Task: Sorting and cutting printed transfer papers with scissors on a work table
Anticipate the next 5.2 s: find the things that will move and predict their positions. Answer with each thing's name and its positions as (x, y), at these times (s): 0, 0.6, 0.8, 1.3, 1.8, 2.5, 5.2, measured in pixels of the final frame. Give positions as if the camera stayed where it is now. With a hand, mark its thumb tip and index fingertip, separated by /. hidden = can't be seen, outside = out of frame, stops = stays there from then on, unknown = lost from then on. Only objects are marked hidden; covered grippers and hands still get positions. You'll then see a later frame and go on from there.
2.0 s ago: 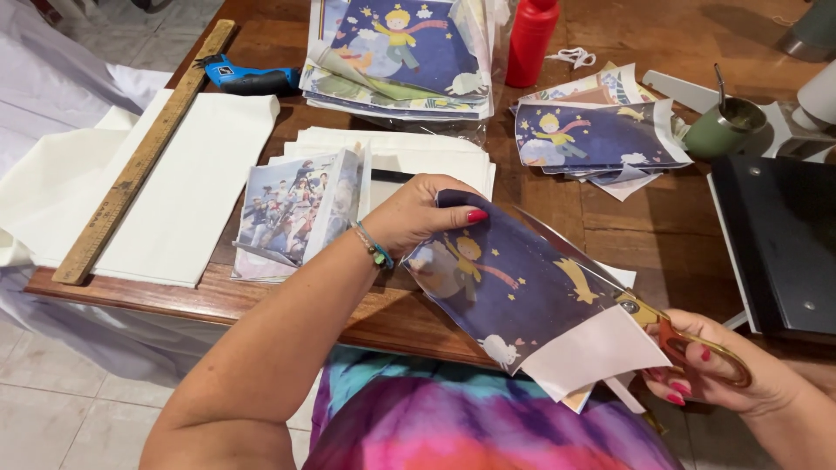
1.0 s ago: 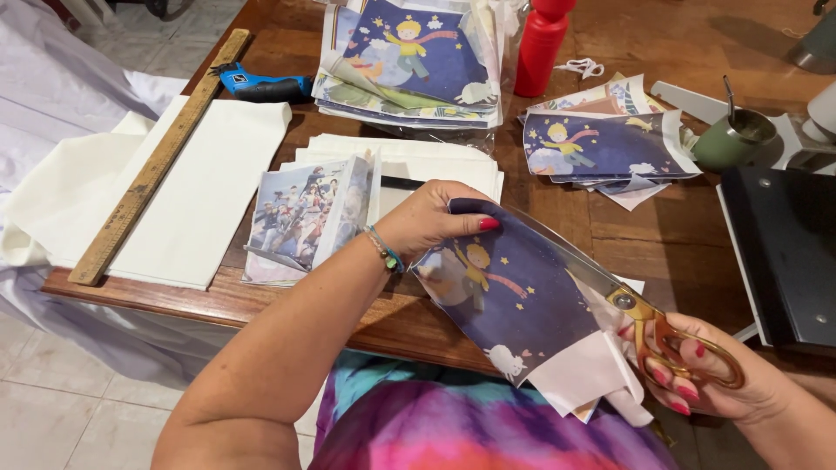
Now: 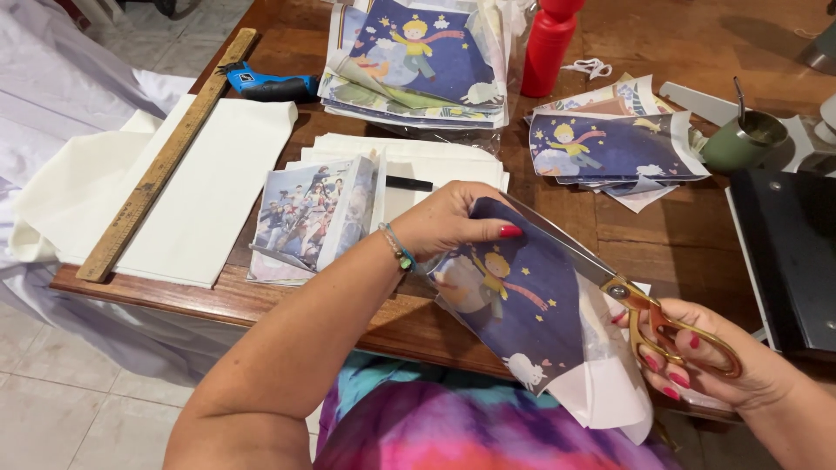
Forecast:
gold-handled scissors: (623, 292) (614, 286) (613, 283) (615, 282) (602, 274) (604, 269) (586, 246)
narrow blue Little Prince print: (516, 294) (507, 288) (509, 288) (507, 291) (507, 299) (478, 260) (157, 201)
whitish curled transfer sheet: (604, 379) (587, 365) (593, 365) (595, 358) (604, 357) (531, 280) (531, 280)
left hand: (513, 230)/(523, 220) (501, 213)/(488, 220) (501, 214)/(489, 222) (502, 216)/(496, 223) (506, 221)/(501, 223) (437, 200)/(454, 173) (284, 59)/(290, 57)
right hand: (686, 338)/(616, 323) (675, 337)/(614, 316) (673, 334)/(608, 314) (672, 335)/(614, 318) (652, 324)/(609, 311) (631, 293)/(628, 266) unknown

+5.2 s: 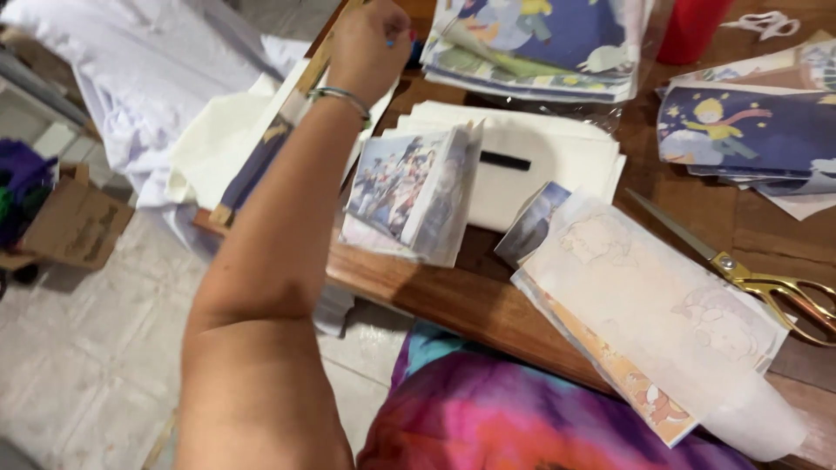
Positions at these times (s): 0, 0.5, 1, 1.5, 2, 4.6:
wide blue Little Prince print: (542, 26) (557, 5) outside outside outside outside
left hand: (403, 29)/(409, 28) (514, 35)/(460, 5) outside outside outside (329, 133)/(320, 128)

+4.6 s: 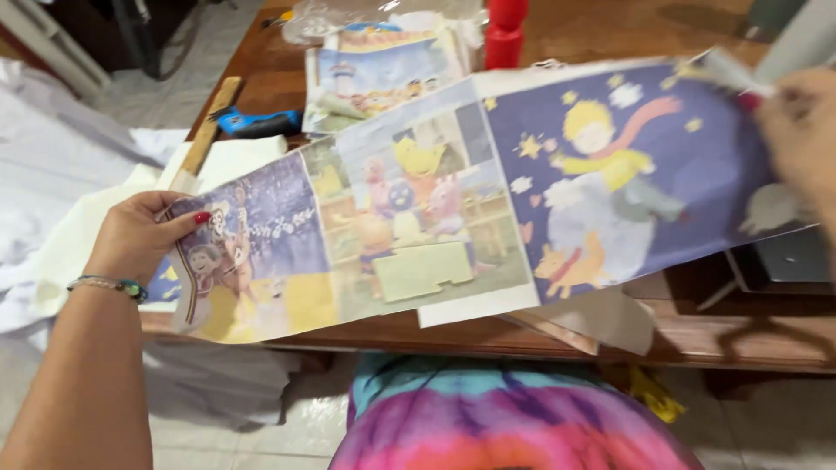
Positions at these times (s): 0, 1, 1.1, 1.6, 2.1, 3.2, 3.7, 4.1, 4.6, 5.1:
gold-handled scissors: hidden hidden hidden (636, 200) (692, 203) (520, 329) stops
wide blue Little Prince print: (627, 176) (513, 234) (513, 234) (513, 234) (513, 235) (507, 227) (500, 227) stops
two-panel cartoon print strip: (353, 228) (315, 280) (315, 280) (300, 290) (301, 289) (315, 310) stops
left hand: (207, 212)/(198, 209) (212, 246)/(182, 213) (328, 292)/(318, 247) (430, 326)/(442, 317) (440, 303)/(435, 303) (453, 291)/(455, 292) stops
right hand: (734, 115)/(734, 109) (647, 262)/(632, 249) (649, 262)/(638, 238) (699, 158)/(693, 165) (776, 389)/(747, 375) (529, 379)/(511, 364) (528, 381)/(513, 365) (529, 380)/(514, 365) (528, 379)/(514, 369) (528, 375)/(516, 374)

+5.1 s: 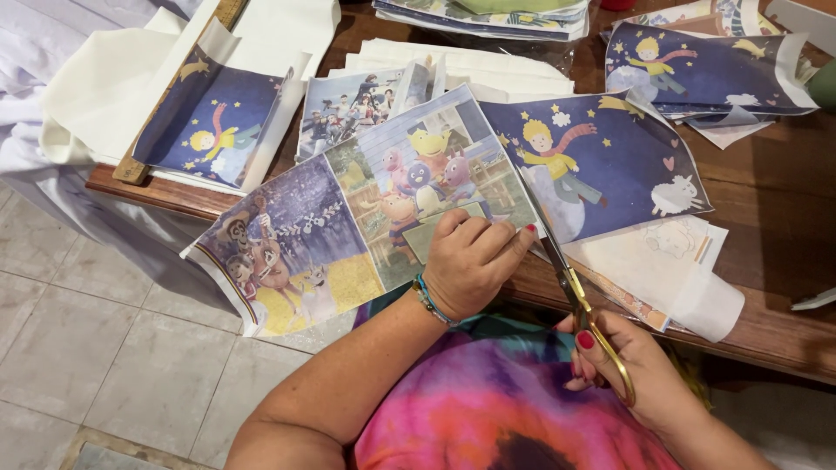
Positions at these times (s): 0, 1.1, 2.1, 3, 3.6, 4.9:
gold-handled scissors: (573, 287) (562, 258) (553, 229) (546, 212) (539, 203) (533, 182)
wide blue Little Prince print: (594, 163) (594, 166) (583, 165) (574, 157) (571, 157) (578, 152)
two-panel cartoon print strip: (359, 213) (354, 218) (348, 222) stops
left hand: (525, 232)/(530, 235) (519, 243)/(530, 238) (509, 241)/(526, 234) (509, 236)/(526, 231) stops
right hand: (580, 335)/(560, 329) (567, 304)/(553, 304) (561, 272)/(553, 282) (553, 253)/(544, 254) (548, 245)/(542, 234) (542, 219)/(535, 216)

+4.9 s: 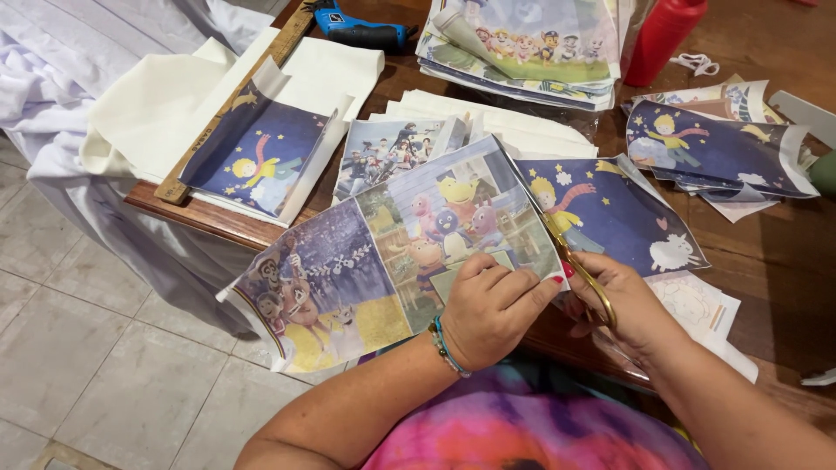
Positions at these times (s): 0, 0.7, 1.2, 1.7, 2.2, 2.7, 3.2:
gold-handled scissors: (556, 235) (556, 222) (557, 216) (554, 219) (560, 220) (758, 329) (764, 337)
two-panel cartoon print strip: (387, 258) (390, 256) (396, 252) (398, 254) (393, 261) (398, 215) (518, 244)
left hand: (548, 284)/(555, 282) (551, 287)/(564, 279) (552, 293)/(560, 279) (552, 293)/(558, 276) (549, 295)/(556, 280) (405, 256)/(362, 217) (651, 189)/(638, 105)
right hand: (565, 271)/(556, 267) (560, 261)/(552, 259) (558, 258)/(549, 263) (557, 256)/(547, 264) (561, 254)/(548, 260) (759, 378)/(768, 360) (771, 368)/(792, 345)

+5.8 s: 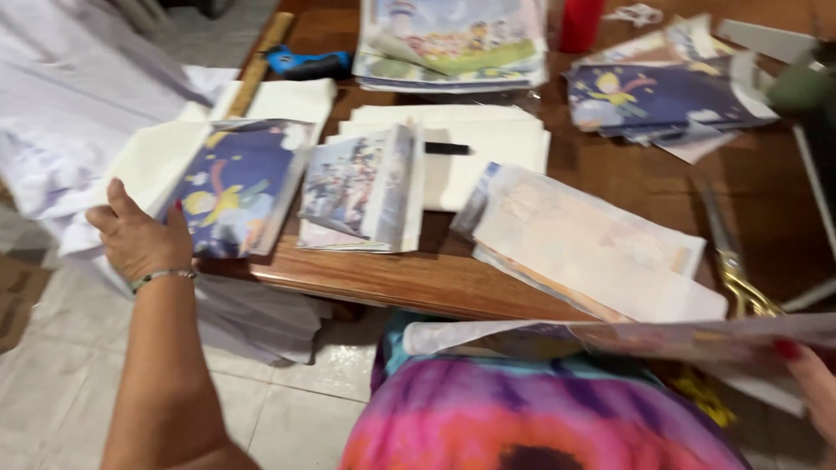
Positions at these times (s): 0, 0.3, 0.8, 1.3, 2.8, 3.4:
two-panel cartoon print strip: (614, 337) (614, 323) (604, 296) (609, 291) (458, 2) outside
left hand: (184, 203)/(123, 186) (461, 371)/(437, 273) (430, 287)/(432, 269) (440, 268)/(439, 264) outside outside
right hand: (788, 339)/(795, 331) (785, 315)/(789, 311) (785, 294)/(794, 296) (784, 290)/(789, 290) (607, 15)/outside outside

